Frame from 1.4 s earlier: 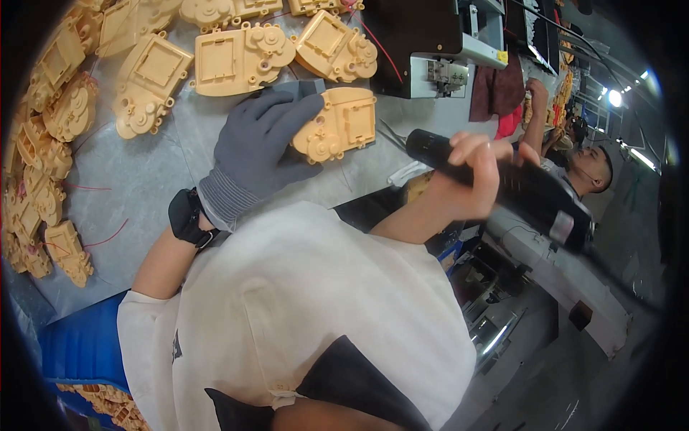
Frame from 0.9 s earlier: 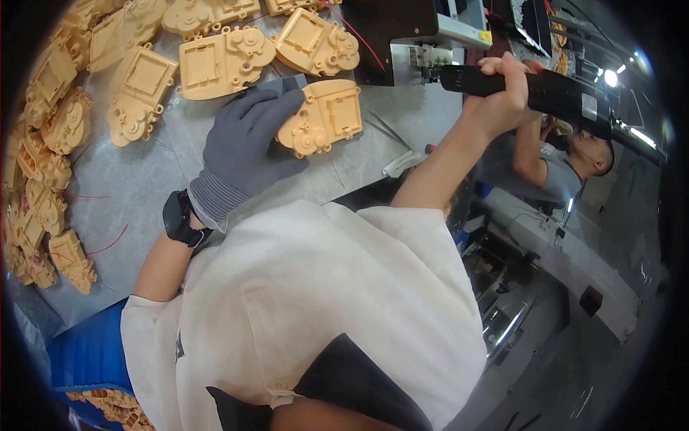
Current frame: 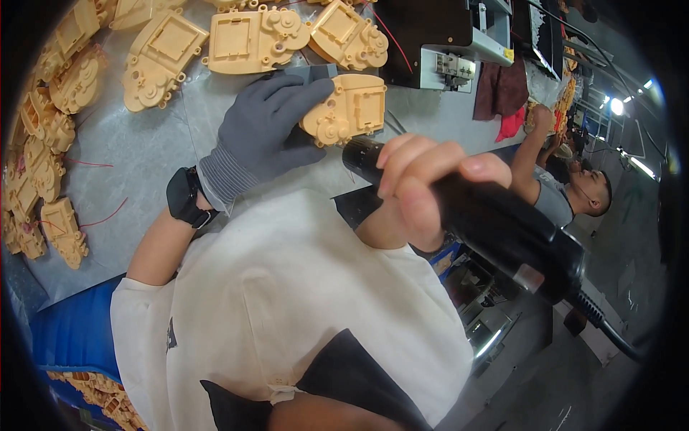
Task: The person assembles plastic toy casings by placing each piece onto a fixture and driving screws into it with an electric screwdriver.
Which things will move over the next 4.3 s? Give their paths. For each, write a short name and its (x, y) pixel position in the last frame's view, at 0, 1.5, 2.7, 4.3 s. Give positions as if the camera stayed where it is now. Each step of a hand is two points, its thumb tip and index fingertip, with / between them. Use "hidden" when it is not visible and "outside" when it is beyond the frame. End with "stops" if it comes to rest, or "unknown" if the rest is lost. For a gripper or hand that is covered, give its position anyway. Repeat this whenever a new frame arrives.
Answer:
black electric screwdriver: (479, 215) (560, 140) (511, 133) (505, 168)
tan plastic toy casing: (346, 109) (341, 109) (341, 109) (89, 420)
left hand: (313, 148)/(327, 82) (309, 147)/(323, 82) (310, 148)/(320, 82) (67, 346)/(55, 348)
right hand: (403, 189)/(480, 165) (573, 133)/(577, 108) (461, 91)/(523, 58) (520, 172)/(541, 153)

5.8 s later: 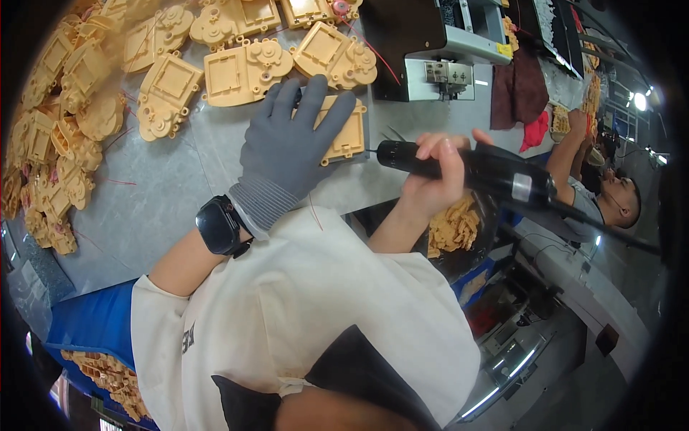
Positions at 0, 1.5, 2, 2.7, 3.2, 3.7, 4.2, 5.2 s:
black electric screwdriver: (474, 169) (474, 184) (461, 188) (536, 162) (453, 189) (443, 178) (442, 185) (383, 233)
left hand: (334, 154)/(351, 97) (309, 161)/(306, 104) (312, 156)/(309, 100) (311, 156)/(304, 101) (318, 167)/(308, 99) (317, 160)/(305, 100) (317, 161)/(306, 98) (313, 164)/(311, 103)
right hand: (448, 144)/(478, 125) (425, 144)/(494, 124) (425, 169)/(476, 128) (518, 128)/(553, 121) (431, 188)/(491, 132) (427, 176)/(473, 123) (415, 181)/(468, 130) (305, 185)/(357, 161)

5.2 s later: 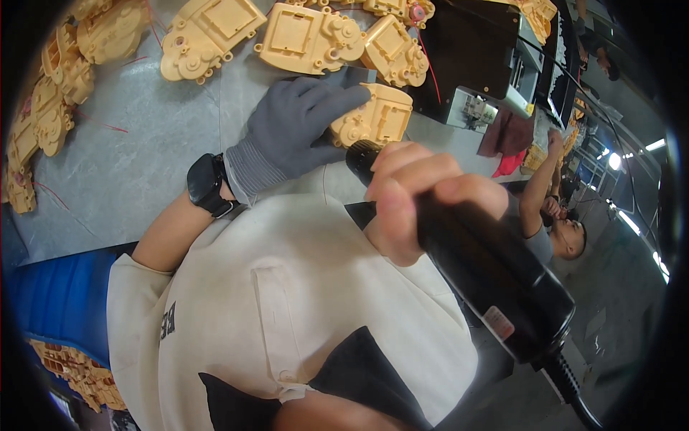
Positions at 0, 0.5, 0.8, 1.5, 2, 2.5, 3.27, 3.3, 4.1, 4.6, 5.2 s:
black electric screwdriver: (468, 246) (483, 225) (542, 231) (530, 212) (508, 173) (491, 216) (490, 210) (489, 211) (487, 201) (497, 203) (526, 181)
left hand: (336, 150)/(363, 94) (345, 147)/(367, 90) (341, 145)/(362, 89) (341, 145)/(360, 84) (340, 146)/(360, 86) (344, 184)/(346, 135) (339, 156)/(349, 133) (339, 155)/(349, 133) (337, 156)/(351, 134) (348, 159)/(358, 109) (345, 145)/(349, 92)
right hand: (389, 184)/(462, 185) (413, 182)/(503, 160) (553, 204)/(560, 202) (529, 179)/(540, 187) (513, 150)/(523, 162) (503, 224)/(555, 196) (500, 217)/(547, 188) (499, 215)/(546, 187) (499, 207)/(543, 173) (510, 207)/(554, 175) (502, 127)/(554, 121)

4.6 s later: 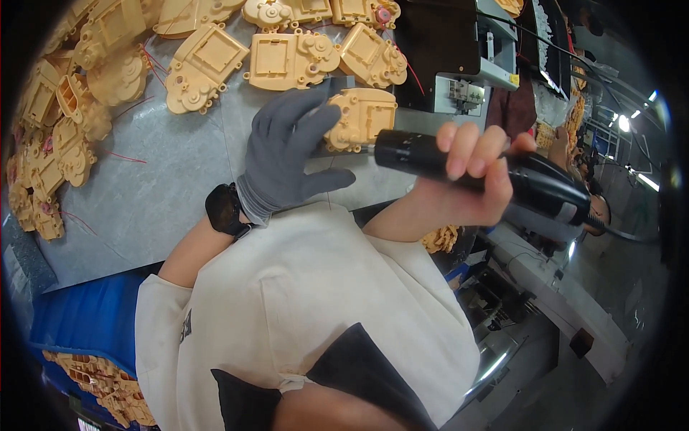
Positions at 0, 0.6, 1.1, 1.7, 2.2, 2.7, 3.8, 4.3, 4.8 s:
black electric screwdriver: (488, 172) (504, 139) (500, 104) (493, 124) (505, 107) (521, 202) (483, 168) (511, 191) (554, 144)
tan plastic toy casing: (358, 119) (357, 120) (356, 121) (353, 120) (363, 119) (358, 136) hidden hidden hidden
tan plastic toy casing: (205, 67) (205, 67) (205, 67) (205, 67) (205, 67) (205, 67) (369, 122) (349, 132) (340, 133)
left hand: (344, 162)/(340, 113) (341, 151)/(334, 101) (340, 152)/(335, 100) (348, 153)/(337, 84) (358, 144)/(347, 80) (322, 168)/(326, 100) (359, 161)/(395, 119) (333, 164)/(372, 123) (322, 162)/(338, 111)
right hand: (501, 172)/(539, 131) (462, 93)/(518, 74) (422, 58)/(485, 45) (398, 75)/(469, 58) (415, 58)/(472, 48) (551, 251)/(566, 184) (511, 176)/(507, 149) (532, 199)/(540, 183) (540, 117)/(555, 120)

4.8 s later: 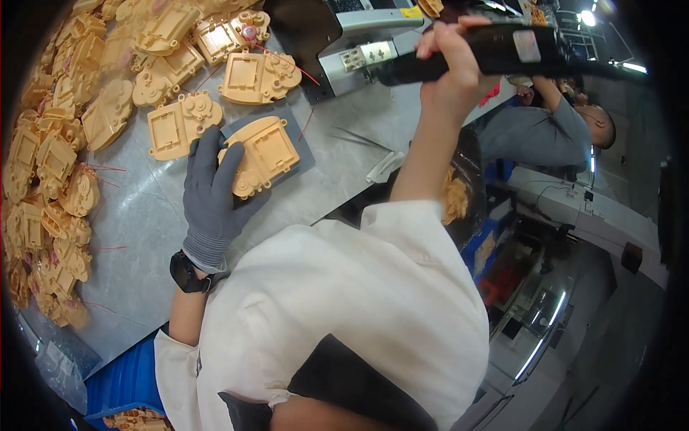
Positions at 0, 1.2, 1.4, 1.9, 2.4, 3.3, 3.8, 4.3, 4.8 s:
black electric screwdriver: (479, 54) (382, 176) (384, 170) (363, 171) (362, 174) (369, 220) (308, 231) (287, 223) (489, 64)
tan plastic toy casing: (258, 156) (262, 152) (262, 151) (260, 152) (259, 149) (267, 145) (263, 149) (266, 145) (261, 150)
left hand: (259, 187)/(239, 141) (258, 194)/(237, 140) (257, 193)/(238, 139) (257, 194)/(237, 140) (266, 182)/(247, 135) (263, 188)/(249, 136) (262, 188)/(248, 137) (265, 190)/(254, 131) (269, 184)/(246, 132)
right hand: (441, 32)/(465, 24) (346, 178)/(390, 128) (351, 174)/(402, 123) (329, 179)/(374, 132) (323, 167)/(373, 116) (359, 240)/(413, 190) (289, 244)/(302, 210) (253, 223)/(269, 197) (466, 42)/(500, 27)

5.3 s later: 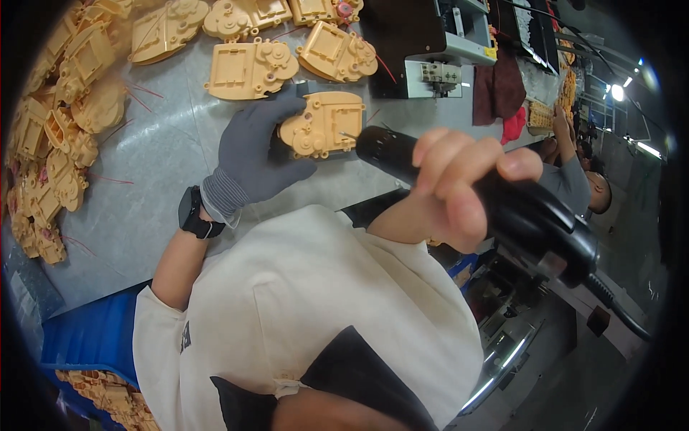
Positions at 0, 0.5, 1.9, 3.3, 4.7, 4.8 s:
black electric screwdriver: (484, 197) (453, 114) (480, 170) (448, 185) (532, 166) (543, 144)
tan plastic toy casing: (322, 124) (318, 127) (71, 394) hidden hidden hidden
right hand: (462, 186)/(519, 146) (393, 84)/(459, 49) (501, 167)/(514, 147) (439, 174)/(462, 150) (542, 155)/(557, 139) (546, 126)/(561, 115)

